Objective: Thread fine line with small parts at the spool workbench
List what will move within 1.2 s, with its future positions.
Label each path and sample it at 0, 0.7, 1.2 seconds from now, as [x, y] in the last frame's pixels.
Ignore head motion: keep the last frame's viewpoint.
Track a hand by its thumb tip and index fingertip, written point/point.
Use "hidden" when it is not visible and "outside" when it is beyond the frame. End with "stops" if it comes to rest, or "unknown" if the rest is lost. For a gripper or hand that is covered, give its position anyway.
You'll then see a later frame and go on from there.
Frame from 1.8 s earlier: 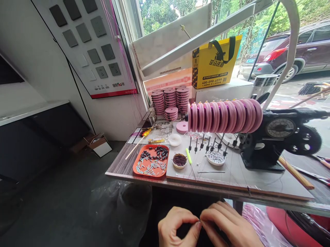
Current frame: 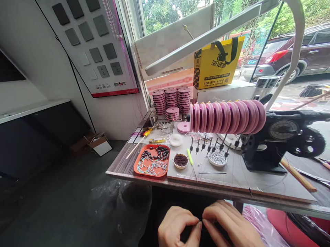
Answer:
left hand: [195, 219]/[198, 227] [198, 215]/[200, 223] [207, 215]/[213, 211]
right hand: [206, 218]/[204, 222] [207, 212]/[208, 224] [209, 211]/[212, 224]

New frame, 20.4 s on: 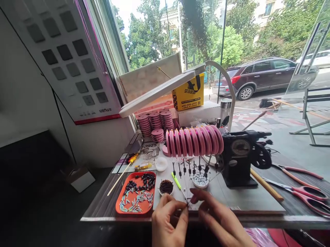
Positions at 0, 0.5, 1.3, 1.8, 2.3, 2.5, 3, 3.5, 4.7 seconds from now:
fine line with small black fittings: [188, 204] [205, 221] [196, 212] [201, 217] [219, 223] [218, 224] [207, 215] [205, 208] [216, 220]
left hand: [188, 206]/[191, 213] [204, 226]/[203, 232] [193, 211]/[200, 223] [200, 220]/[205, 229] [214, 233]/[214, 230] [216, 232]/[213, 229] [214, 212]/[207, 222] [208, 206]/[204, 217] [211, 226]/[214, 224]
right hand: [201, 208]/[190, 192] [219, 212]/[210, 193] [196, 204]/[194, 210] [202, 204]/[192, 211] [227, 245]/[214, 246] [228, 245]/outside [203, 205]/[209, 216] [201, 197]/[207, 204] [225, 240]/[216, 242]

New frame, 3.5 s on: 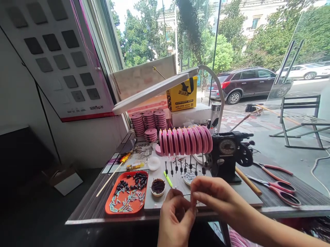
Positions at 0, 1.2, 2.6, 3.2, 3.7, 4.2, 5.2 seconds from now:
fine line with small black fittings: [194, 205] [204, 216] [190, 197] [199, 209] [201, 212] [202, 214] [213, 220]
left hand: [197, 203]/[193, 214] [199, 222]/[202, 219] [187, 209]/[197, 210] [195, 214]/[201, 221] [200, 213]/[201, 218] [199, 220]/[196, 219] [210, 233]/[210, 228]
right hand: [191, 195]/[196, 201] [211, 233]/[204, 237] [186, 189]/[191, 194] [201, 203]/[205, 206] [206, 209]/[202, 213] [215, 239]/[207, 244] outside

